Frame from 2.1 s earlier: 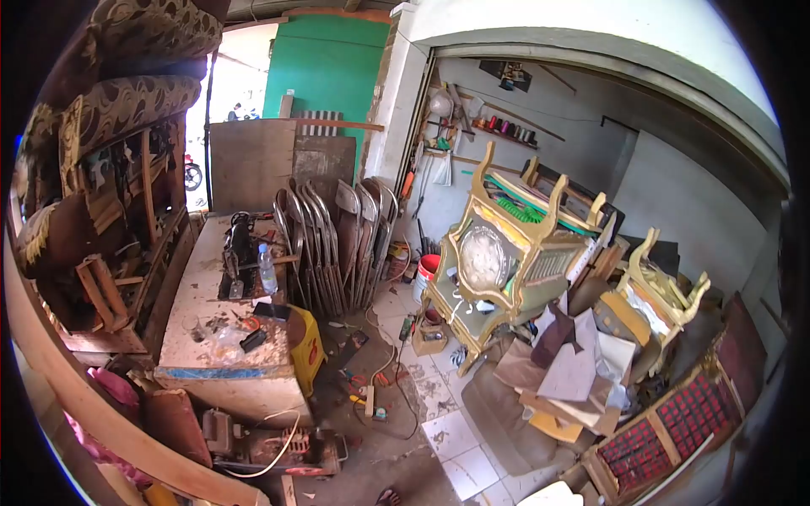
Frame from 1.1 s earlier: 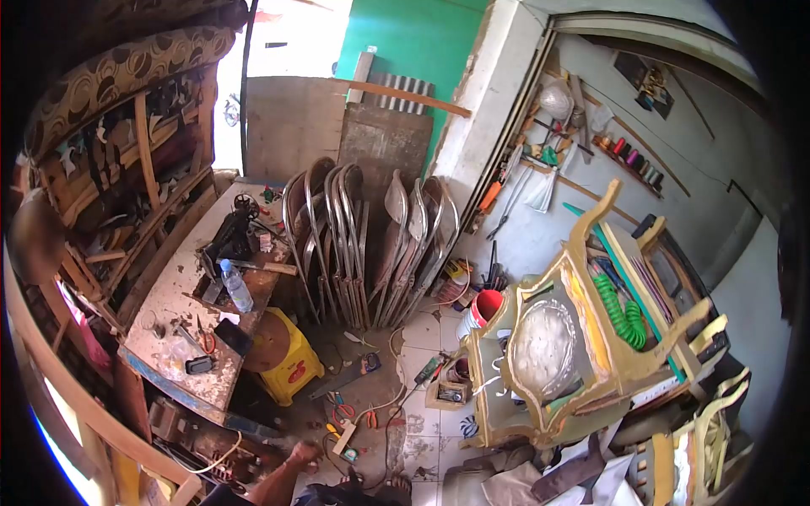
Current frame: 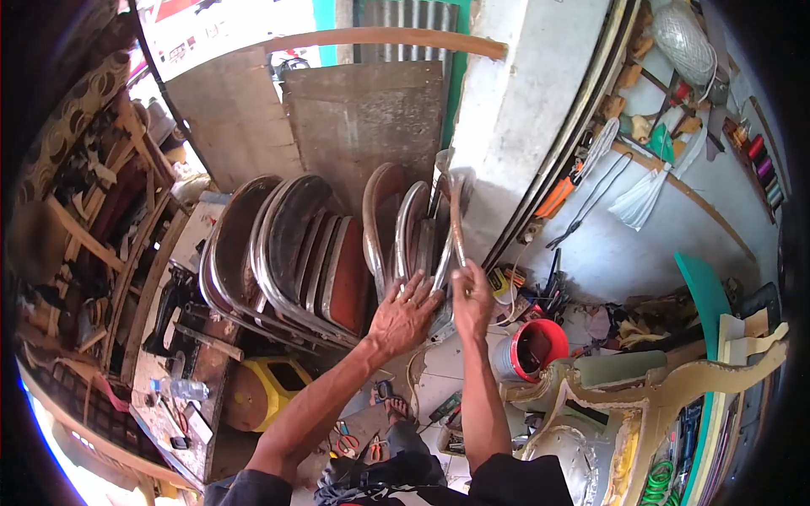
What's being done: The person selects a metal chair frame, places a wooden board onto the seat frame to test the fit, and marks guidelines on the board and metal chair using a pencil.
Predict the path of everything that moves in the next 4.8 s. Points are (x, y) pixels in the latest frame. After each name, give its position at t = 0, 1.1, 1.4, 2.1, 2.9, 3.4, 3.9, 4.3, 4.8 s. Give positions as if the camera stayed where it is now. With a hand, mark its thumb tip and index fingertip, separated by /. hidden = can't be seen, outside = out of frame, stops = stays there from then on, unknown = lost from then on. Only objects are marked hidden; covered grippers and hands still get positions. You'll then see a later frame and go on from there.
rusty metal folding chair with red backrest: (286, 257) (286, 257) (286, 257) (286, 257) (286, 257) (295, 262) (325, 281) (320, 296) (322, 274)
gray folding chair with stenciled letters: (314, 259) (314, 259) (314, 259) (319, 255) (358, 262) (340, 264) stops
chrome-framed folding chair: (411, 247) (408, 258) (433, 252) (446, 251) (451, 241) (447, 239) (457, 236) (453, 249) (450, 253)
left hand: (423, 320)/(430, 295) (417, 326)/(415, 305) (426, 332)/(431, 315) (282, 290)/(256, 267) (363, 311)/(338, 284) (281, 301)/(267, 300) (330, 320)/(317, 313) (334, 325)/(316, 317) (315, 275)/(295, 270)
right hand: (455, 275)/(467, 264) (444, 262)/(460, 241) (407, 269)/(425, 231) (408, 272)/(419, 247) (386, 271)/(418, 242) (393, 281)/(414, 246) (409, 273)/(421, 247) (404, 270)/(415, 247) (411, 273)/(418, 246)

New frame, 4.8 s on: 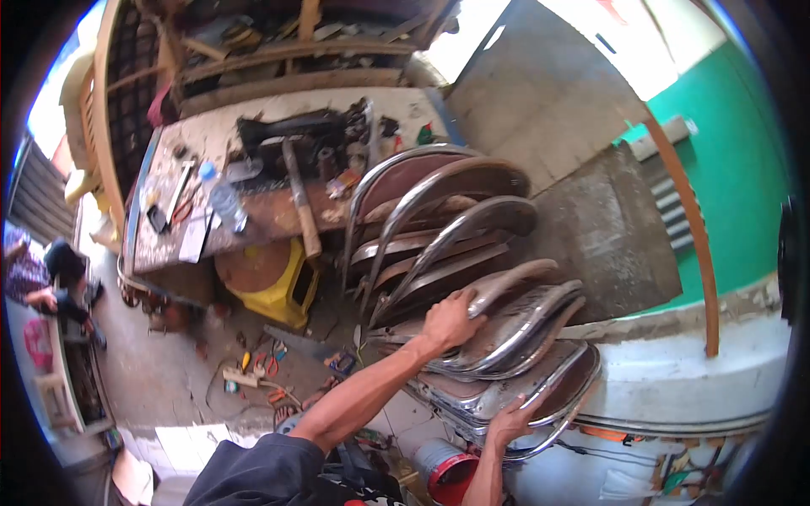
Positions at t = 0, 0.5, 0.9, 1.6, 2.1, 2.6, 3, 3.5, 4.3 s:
rusty metal folding chair with red backrest: (475, 310) (477, 303) (363, 351) (224, 414) (193, 418) (247, 396) (227, 402) (241, 399) (253, 369)
gray folding chair with stenciled letters: (513, 339) (513, 339) (513, 339) (513, 339) (513, 339) (513, 339) (513, 339) (513, 339) (429, 353)
left hand: (484, 318)/(469, 286) (423, 333)/(416, 308) (265, 397)/(268, 373) (178, 472)/(175, 444) (158, 476)/(159, 458) (193, 448)/(193, 429) (168, 461)/(164, 433) (202, 441)/(199, 416) (212, 402)/(208, 381)
right hand: (524, 396)/(550, 388) (522, 395)/(549, 389) (493, 406)/(524, 402) (259, 416)/(274, 411) (239, 420)/(250, 421) (268, 389)/(278, 388) (248, 395)/(258, 395) (281, 390)/(291, 384) (408, 375)/(456, 346)

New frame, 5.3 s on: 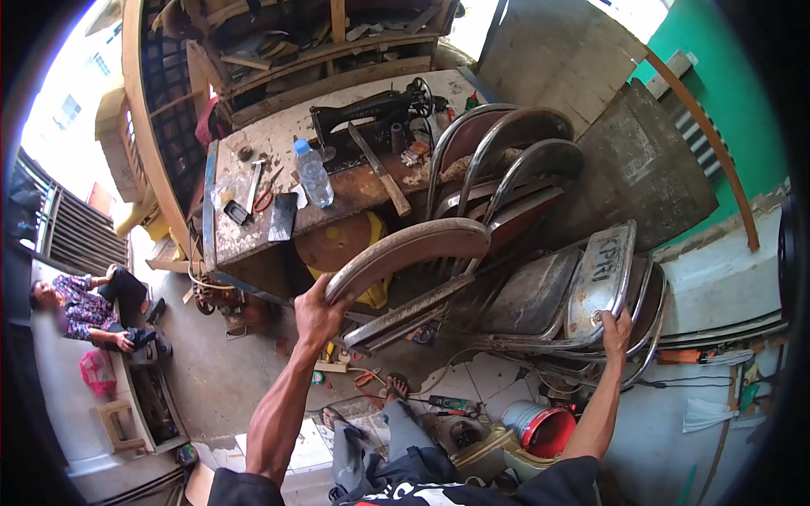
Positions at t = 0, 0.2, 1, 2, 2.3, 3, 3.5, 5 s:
rusty metal folding chair with red backrest: (408, 281) (407, 271) (314, 306) (209, 392) (182, 409) (158, 399) (164, 408) (175, 389)
gray folding chair with stenciled letters: (563, 293) (577, 291) (579, 275) (541, 313) (541, 313) hidden hidden hidden
left hand: (349, 296)/(336, 279) (349, 274)/(336, 258) (257, 353)/(245, 339) (157, 446)/(148, 433) (142, 457)/(135, 447) (124, 444)/(120, 443) (127, 444)/(127, 445) (143, 428)/(138, 428)
right hand: (608, 312)/(612, 298) (625, 305)/(624, 299) (629, 278)/(636, 268) (386, 381)/(406, 357) (185, 425)/(199, 419) (198, 387)/(206, 381) (200, 383)/(203, 375) (211, 397)/(216, 396)

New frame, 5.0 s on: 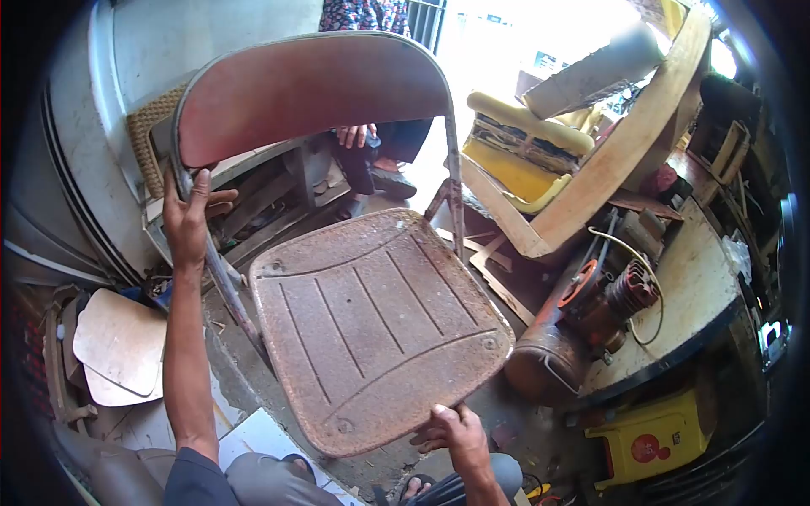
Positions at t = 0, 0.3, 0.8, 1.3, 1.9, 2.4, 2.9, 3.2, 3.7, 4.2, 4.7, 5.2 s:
rusty metal folding chair with red backrest: (354, 272) (356, 279) (335, 264) (341, 201) stops
rounded plywood seat board: (121, 339) (121, 339) (121, 339) (114, 345) (96, 337) (181, 210) (375, 384) (417, 440) (386, 384) (387, 380) (411, 372) (386, 360)
left hand: (201, 171)/(194, 154) (200, 176)/(187, 157) (219, 245)/(211, 224) (154, 378)/(156, 395) (127, 390)/(134, 383) (162, 427)/(160, 398) (287, 454)/(292, 458) (315, 469)/(322, 482) (318, 421)/(301, 443) (321, 414)/(288, 432) (313, 409)/(297, 434) (315, 409)/(301, 434)
right hand: (442, 408)/(438, 411) (488, 390)/(508, 363) (484, 401)/(490, 366) (513, 396)/(527, 373) (503, 417)/(511, 399) (480, 427)/(487, 408) (496, 443)/(498, 425) (497, 436)/(508, 410) (463, 412)/(475, 386) (464, 404)/(475, 386) (495, 376)/(520, 354) (490, 339)/(513, 320)

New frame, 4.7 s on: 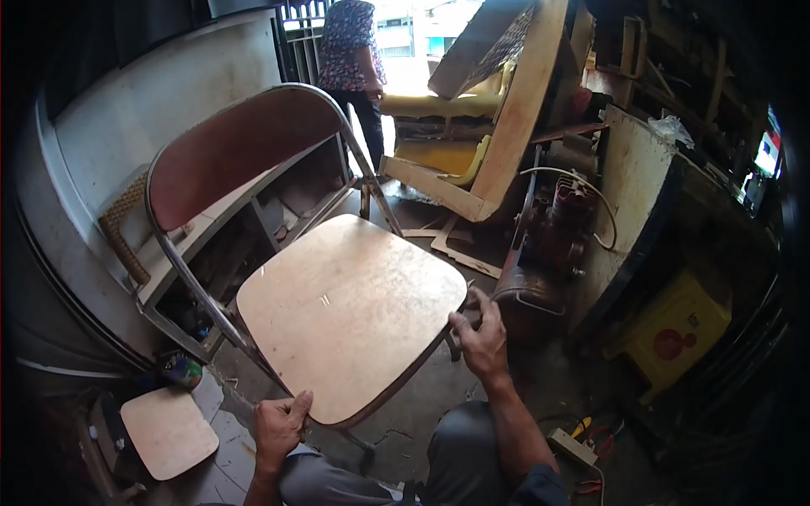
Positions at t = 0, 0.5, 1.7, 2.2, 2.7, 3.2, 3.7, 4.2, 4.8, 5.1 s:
rounded plywood seat board: (351, 314) (331, 317) (357, 319) (373, 310) (333, 310) (324, 312) (363, 303) (410, 307) (404, 303) (401, 307)
left hand: (308, 392)/(305, 423) (309, 390)/(307, 421) (304, 239)/(295, 244) (299, 245)/(285, 249) (301, 244)/(285, 249) (300, 246)/(285, 251) (295, 249)/(283, 253) (373, 255)/(375, 239) (430, 253)/(413, 259) (426, 251)/(411, 261)
right hand: (454, 316)/(471, 291) (438, 288)/(458, 267) (447, 292)/(462, 272) (449, 292)/(462, 273) (451, 291)/(458, 269) (452, 290)/(454, 270) (452, 290)/(458, 271) (455, 289)/(461, 271) (461, 293)/(465, 274) (508, 414)/(516, 411)

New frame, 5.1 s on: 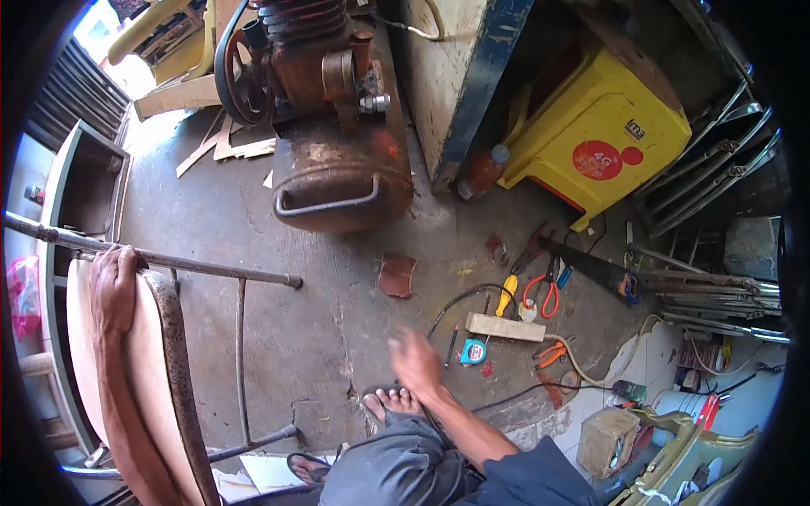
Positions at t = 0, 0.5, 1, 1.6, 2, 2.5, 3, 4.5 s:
rounded plywood seat board: (137, 373) (135, 384) (145, 373) (132, 304) (136, 306) (139, 315) (141, 317) (118, 326)
dark pencil: (451, 347) (435, 352) (284, 339) (170, 324) (167, 315) (166, 313) (167, 313) (173, 362)
left hand: (125, 251)/(132, 267) (122, 251)/(128, 259) (127, 250)/(135, 268) (132, 246)/(135, 280) (139, 257)/(141, 277) (135, 251)/(139, 278) (136, 252)/(140, 277) (114, 278)/(122, 309)
right hand: (392, 342)/(404, 328) (430, 351)/(437, 346) (289, 351)/(281, 335) (180, 344)/(171, 329) (176, 340)/(167, 318) (176, 338)/(166, 318) (175, 338)/(165, 319) (183, 374)/(175, 367)

